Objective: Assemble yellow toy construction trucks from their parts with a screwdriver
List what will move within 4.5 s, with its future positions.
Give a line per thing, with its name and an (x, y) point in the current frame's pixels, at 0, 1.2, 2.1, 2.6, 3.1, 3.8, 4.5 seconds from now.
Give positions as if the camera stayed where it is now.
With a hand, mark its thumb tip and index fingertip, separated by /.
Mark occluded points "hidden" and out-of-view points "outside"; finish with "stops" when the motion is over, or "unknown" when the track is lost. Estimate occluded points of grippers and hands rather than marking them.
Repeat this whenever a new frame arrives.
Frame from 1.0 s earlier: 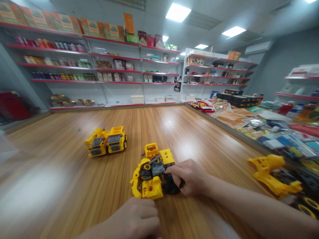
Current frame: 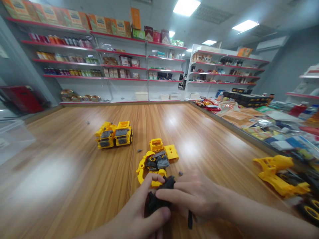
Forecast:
black toy truck chassis: (159, 197) (139, 167) (142, 169) (137, 166) (140, 168) stops
small black screwdriver: (190, 218) (185, 181) (177, 179) (180, 181) stops
yellow toy truck body block: (159, 178) (159, 178) (161, 179) (159, 182) (160, 184) (162, 186) (162, 187)
left hand: (166, 203)/(163, 186) (146, 162)/(134, 164) (149, 164)/(137, 164) (145, 162)/(135, 157) (148, 162)/(137, 159) (149, 163)/(138, 160) (150, 163)/(140, 160)
right hand: (176, 206)/(161, 192) (178, 177)/(170, 176) (177, 175)/(166, 170) (177, 177)/(167, 174) (176, 178)/(168, 176) stops

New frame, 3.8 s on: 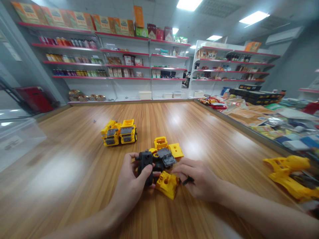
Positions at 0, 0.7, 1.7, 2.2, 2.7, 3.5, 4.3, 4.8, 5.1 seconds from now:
black toy truck chassis: (146, 167) (147, 167) (145, 166) (152, 187) (152, 178) (162, 199) (155, 200) (156, 189) (155, 190)
small black screwdriver: (187, 181) (187, 181) (186, 184) (190, 188) (192, 190) (193, 188) (197, 166) (191, 170) (183, 169)
black wheel with yellow hub: hidden hidden hidden (173, 186) (176, 186) (174, 180) (167, 185) (165, 175) (163, 174)
yellow toy truck body block: (167, 185) (168, 186) (171, 177) (171, 169) stops
left hand: (154, 161)/(142, 158) (155, 161)/(145, 158) (155, 163)/(144, 159) (160, 190)/(152, 175) (156, 181)/(156, 175) (169, 198)/(168, 178) (169, 195)/(167, 178) (168, 181)/(164, 170) (162, 173)/(164, 169)
right hand: (181, 175)/(173, 175) (181, 176)/(173, 175) (185, 183)/(175, 180) (175, 198)/(170, 183) (178, 199)/(173, 180) (181, 191)/(174, 172) (192, 168)/(190, 171) (188, 172)/(188, 173) (180, 167)/(178, 168)

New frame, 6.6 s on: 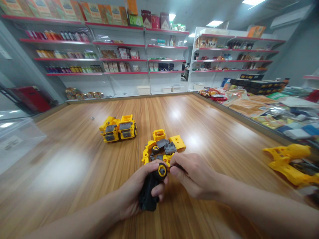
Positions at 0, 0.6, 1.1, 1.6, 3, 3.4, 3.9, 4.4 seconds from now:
black toy truck chassis: (150, 190) (155, 191) stops
small black screwdriver: (179, 167) (178, 174) (172, 174) (174, 176) (175, 173) (173, 171) (174, 172) (175, 174)
black wheel with yellow hub: (161, 171) (166, 172) (166, 174) stops
left hand: (160, 163)/(166, 170) (165, 166)/(168, 170) (166, 169)/(168, 169) (168, 171)/(170, 170) (166, 166)/(169, 170) stops
right hand: (171, 172)/(174, 172) (174, 175)/(175, 177) (174, 177)/(176, 180) (177, 179)/(177, 181) (178, 174)/(177, 177) (177, 175)/(178, 178) (175, 174)/(178, 179) (176, 178)/(178, 180)

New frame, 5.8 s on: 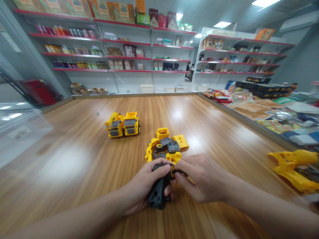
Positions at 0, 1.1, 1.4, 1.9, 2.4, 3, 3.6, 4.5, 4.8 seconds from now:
right hand: (180, 177)/(179, 178) (178, 174)/(179, 177) (180, 174)/(178, 177) (182, 192)/(175, 187) (180, 200)/(170, 196) (179, 175)/(177, 176) (178, 175)/(176, 177) (178, 177)/(177, 177) (179, 178)/(180, 182)

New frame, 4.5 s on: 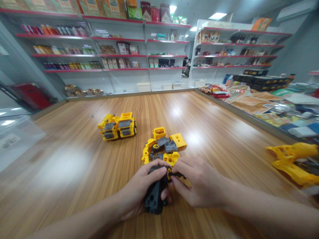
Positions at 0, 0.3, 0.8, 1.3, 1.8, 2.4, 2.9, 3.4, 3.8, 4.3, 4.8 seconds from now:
small black screwdriver: (178, 175) (179, 177) (175, 177) (182, 178) (186, 177) (184, 178) (184, 178) (180, 179) (176, 179) stops
left hand: (167, 167)/(169, 170) (169, 170)/(170, 172) (169, 180)/(170, 171) (170, 177)/(168, 171) (160, 173)/(164, 168) (162, 174)/(162, 172) stops
right hand: (176, 178)/(174, 178) (177, 180)/(177, 183) (176, 182)/(179, 187) (176, 181)/(180, 188) (176, 182)/(177, 184) (176, 180)/(177, 181) (176, 182)/(176, 182) (177, 180)/(174, 182) (178, 181)/(177, 184) (180, 181)/(178, 186) (177, 180)/(179, 186)

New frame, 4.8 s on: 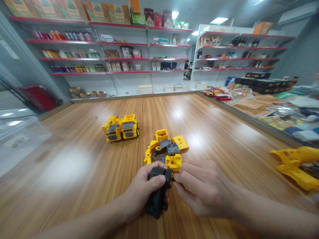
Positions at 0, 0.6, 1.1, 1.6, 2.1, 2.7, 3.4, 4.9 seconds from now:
black toy truck chassis: (157, 194) (157, 194) (158, 193) (164, 192) (163, 211) (166, 209) (165, 208) (170, 165)
small black screwdriver: (176, 181) (185, 183) (188, 174) (183, 175) (179, 185) (182, 184) (183, 184) (196, 167)
black wheel with yellow hub: (169, 179) (169, 179) (169, 177) (172, 178) (172, 192) (174, 190) (175, 190) (182, 165)
black wheel with yellow hub: (158, 149) (158, 149) (158, 149) (158, 149) (158, 149) (157, 150) (152, 155) (155, 159)
curved yellow excavator arm: (149, 153) (149, 153) (149, 153) (149, 153) (149, 157) (150, 159) (145, 160) (150, 161)
left hand: (167, 176)/(167, 174) (167, 177)/(166, 175) (166, 175)/(165, 173) (163, 173)/(168, 172) (148, 155)/(151, 153) (153, 158)/(158, 150) (154, 159)/(154, 147) (153, 164)/(155, 151)
right hand: (179, 182)/(181, 189) (178, 183)/(179, 187) (182, 177)/(178, 177) (177, 190)/(171, 174) (177, 202)/(176, 194) (181, 197)/(177, 189) (182, 199)/(179, 191) (182, 174)/(177, 161)

